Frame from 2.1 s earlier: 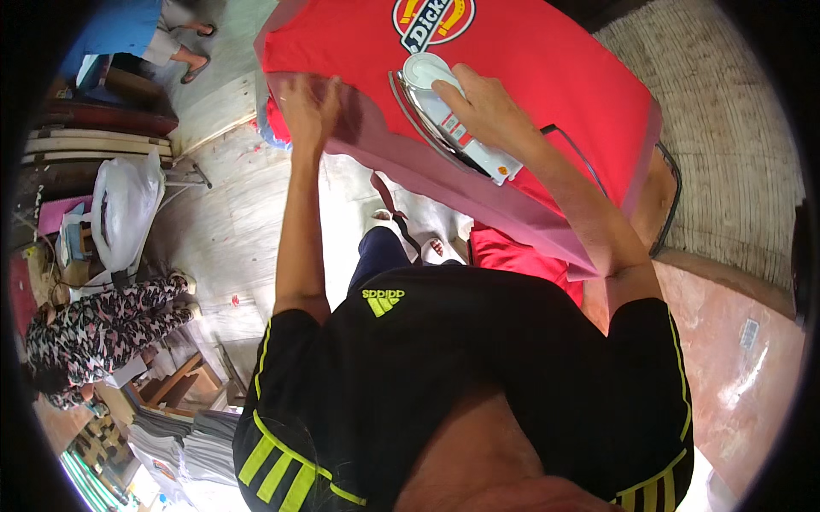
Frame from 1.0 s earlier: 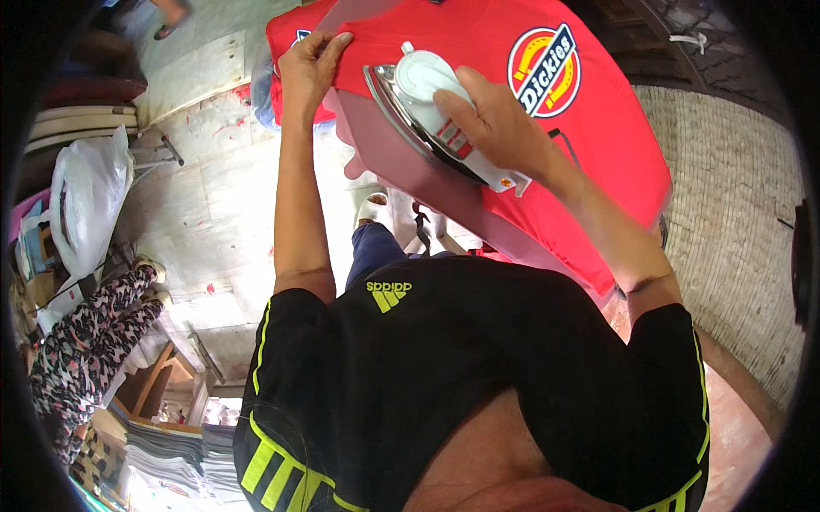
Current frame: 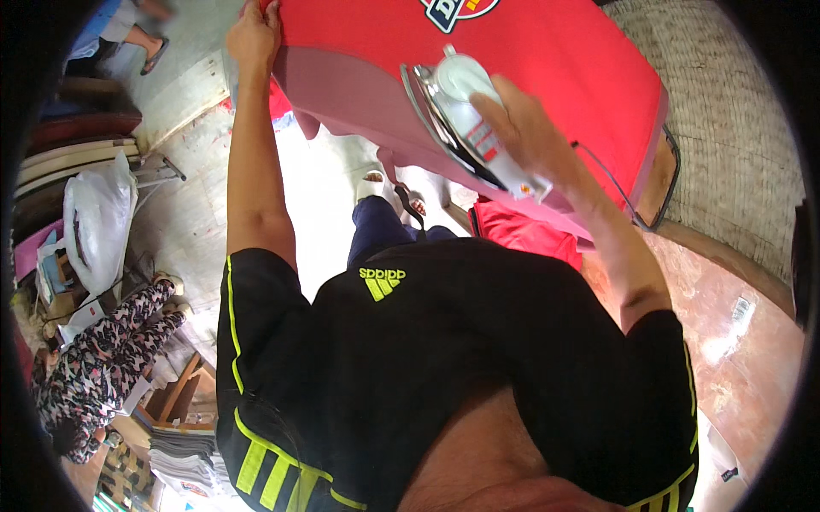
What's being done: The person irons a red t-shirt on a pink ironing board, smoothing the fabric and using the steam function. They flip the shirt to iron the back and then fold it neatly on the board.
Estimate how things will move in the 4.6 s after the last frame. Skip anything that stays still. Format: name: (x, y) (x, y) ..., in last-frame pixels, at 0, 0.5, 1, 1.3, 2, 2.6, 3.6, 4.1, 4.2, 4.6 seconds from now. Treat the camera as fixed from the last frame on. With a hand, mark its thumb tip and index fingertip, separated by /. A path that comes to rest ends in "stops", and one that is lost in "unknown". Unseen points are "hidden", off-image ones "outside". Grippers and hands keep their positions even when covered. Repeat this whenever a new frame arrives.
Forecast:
white steam iron: (474, 128) (465, 81) (350, 37) (355, 37) (515, 173) (580, 31) (638, 74) (611, 170) (608, 174) (664, 194)
red Dickies t-shirt: (525, 61) (518, 40) (508, 50) (518, 76) (556, 76) stops
left hand: (272, 2)/(257, 9) outside/(260, 4) (252, 7)/(256, 21) (258, 17)/(256, 27) (417, 138)/(416, 124) (468, 88)/(464, 40) (575, 148)/(588, 84) (511, 200)/(523, 168) (494, 127)/(485, 79) (492, 112)/(471, 46)
right hand: (474, 100)/(486, 101) (454, 45)/(465, 52) (310, 7)/(338, 12) (310, 1)/(338, 12) (505, 140)/(505, 114) outside (665, 30)/(664, 41) (622, 137)/(603, 113) (617, 148)/(600, 116) (682, 176)/(673, 147)

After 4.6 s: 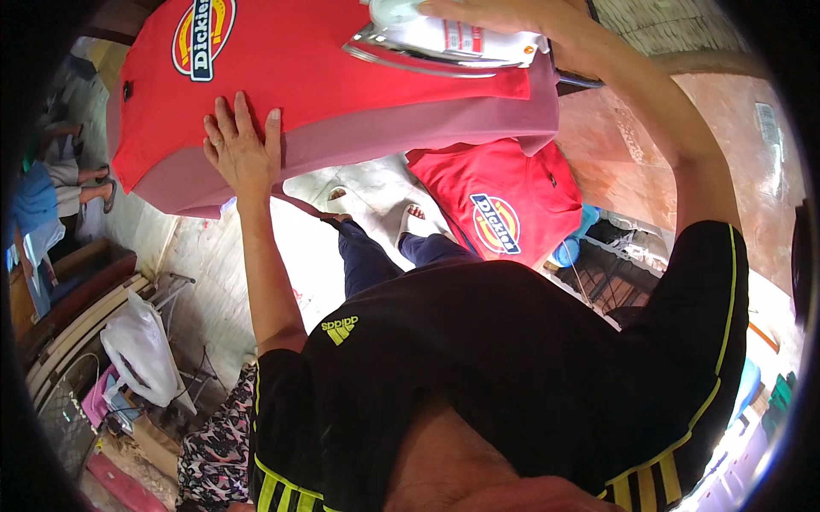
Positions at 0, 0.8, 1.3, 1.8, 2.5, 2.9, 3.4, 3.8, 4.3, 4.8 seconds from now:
white steam iron: (446, 38) (499, 64) (379, 82) (357, 7) outside outside outside outside (537, 46) (463, 39)
left hand: (277, 112)/(237, 91) (269, 113)/(235, 94) (250, 115)/(226, 100) (255, 122)/(228, 108) outside outside outside outside (427, 37)/outside (347, 103)/(299, 76)
right hand: (425, 13)/outside (499, 49)/(497, 41) (359, 75)/(358, 55) outside outside outside outside outside (545, 15)/(551, 5) (445, 2)/outside

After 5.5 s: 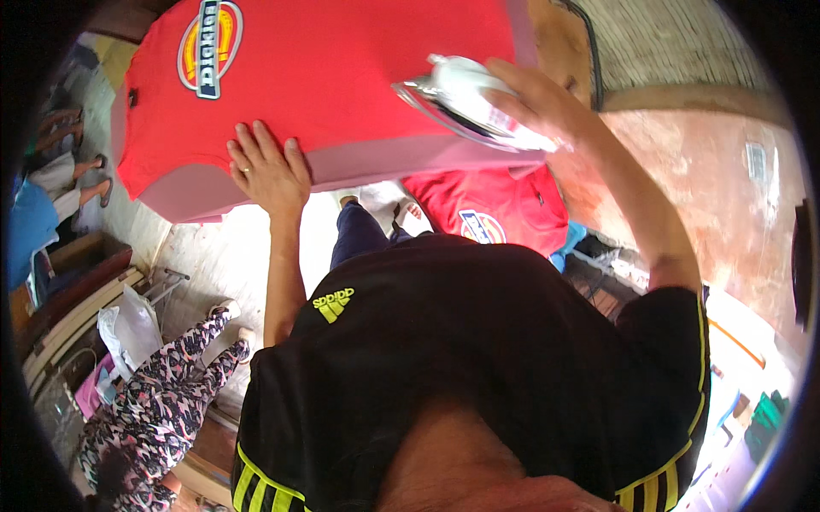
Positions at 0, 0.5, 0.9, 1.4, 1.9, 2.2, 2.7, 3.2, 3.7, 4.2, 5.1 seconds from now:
white steam iron: (477, 105) (337, 76) outside outside (396, 41) (479, 64) (423, 90) outside (502, 88) (573, 104) (568, 56)
red Dickies t-shirt: (327, 70) (327, 70) (327, 70) (327, 70) (327, 70) (327, 70) (327, 70) (327, 70) (327, 70) (366, 33) (380, 56)
left hand: (293, 139)/(257, 121) (280, 132)/(263, 118) (271, 58)/(259, 40) (310, 53)/(285, 22) (300, 40)/(281, 15) (332, 84)/(306, 49) (302, 115)/(275, 85) (312, 135)/(299, 99) (429, 34)/(439, 5) (487, 31)/(504, 34) (497, 7)/(504, 3)
right hand: (487, 96)/(484, 71) (324, 50)/(339, 57) outside outside (388, 12)/(407, 5) (481, 15)/(494, 8) (414, 63)/(428, 50) outside (523, 73)/(534, 64) (594, 76)/(594, 89) (475, 85)/(466, 69)

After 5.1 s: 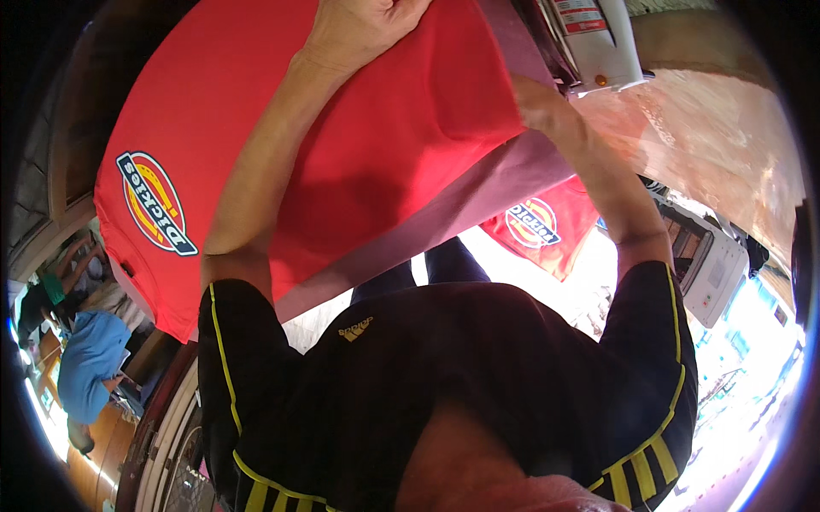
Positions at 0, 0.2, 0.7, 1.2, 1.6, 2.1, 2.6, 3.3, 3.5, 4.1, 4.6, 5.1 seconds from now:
red Dickies t-shirt: (320, 141) (323, 146) (301, 164) (283, 155) (258, 140) (235, 163) (298, 216) (292, 170) (285, 173) (273, 184) (290, 162) (299, 143)
left hand: outside (384, 31)/outside (314, 194)/(302, 164) (258, 292)/(239, 279) (188, 314)/(177, 300) (173, 328)/(168, 321) (239, 364)/(232, 358) (141, 271)/(138, 272) (133, 274)/(139, 271) (133, 202)/(130, 201) (158, 184)/(149, 190) (152, 170)/(149, 155)
right hand: (463, 97)/(441, 76) (492, 144)/(475, 122) (535, 125)/(522, 91) (559, 68)/(533, 41) (522, 132)/(503, 106) (553, 125)/(539, 111) (576, 247)/(571, 237) outside outside outside outside outside

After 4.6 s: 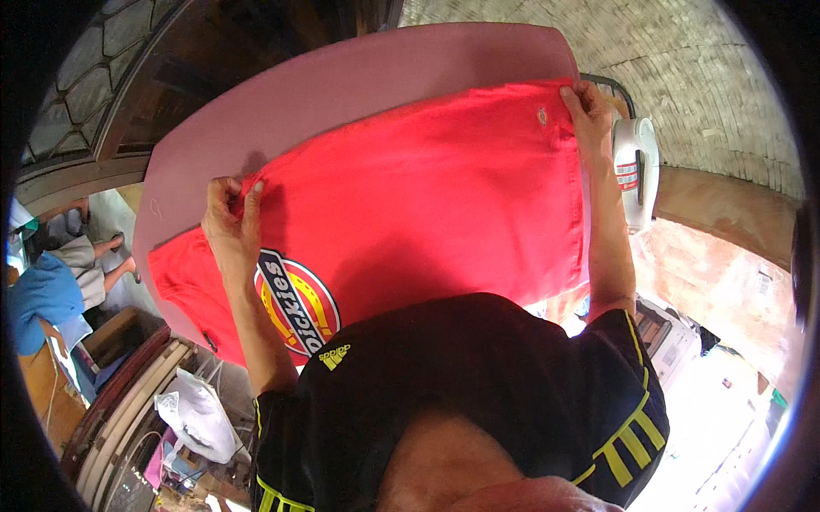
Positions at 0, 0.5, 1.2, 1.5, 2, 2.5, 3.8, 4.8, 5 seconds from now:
red Dickies t-shirt: (391, 218) (398, 206) (370, 228) (368, 229) (362, 218) (364, 207) (372, 216) (399, 206) (407, 204)
left hand: (256, 183)/(240, 183) (247, 163)/(247, 145) (254, 149)/(248, 143) (255, 143)/(250, 137) (250, 145)/(243, 134) (162, 245)/(150, 253) (333, 181)/(310, 137) (437, 142)/(422, 93) (514, 129)/(522, 89)
right hand: (563, 91)/(566, 88) (557, 68)/(562, 55) (406, 120)/(397, 111) (311, 166)/(294, 155) (272, 138)/(270, 129) (266, 132)/(271, 124) (466, 92)/(458, 83) (532, 55)/(540, 53) (538, 53)/(541, 50)

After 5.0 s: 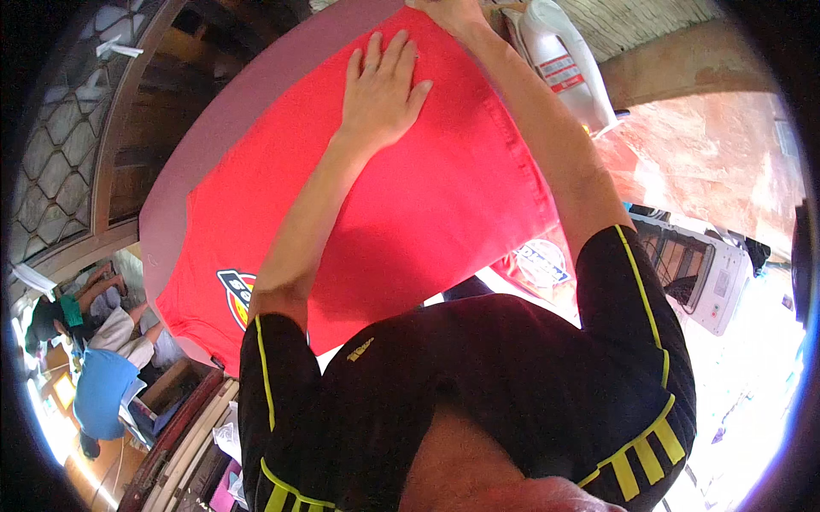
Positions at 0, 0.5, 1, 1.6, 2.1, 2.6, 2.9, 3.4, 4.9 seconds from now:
white steam iron: (561, 67) (561, 76) (549, 174) (498, 98) (492, 113) (465, 56) (477, 30) (437, 53) (241, 135)
red Dickies t-shirt: (365, 192) (374, 190) (374, 190) (374, 190) (374, 190) (374, 190) (374, 190) (374, 190) (343, 215)
left hand: (418, 79)/(405, 38) (445, 56)/(428, 16) (435, 40)/(429, 9) (412, 39)/(421, 12) (408, 29)/(419, 2) (351, 55)/(338, 44) (353, 49)/(345, 40) (336, 58)/(318, 58) (192, 183)/(191, 180)
right hand: outside (556, 43)/(562, 43) (565, 147)/(565, 124) (495, 46)/(506, 35) (494, 81)/(506, 70) (464, 14)/outside outside (404, 5)/outside (227, 123)/(230, 95)

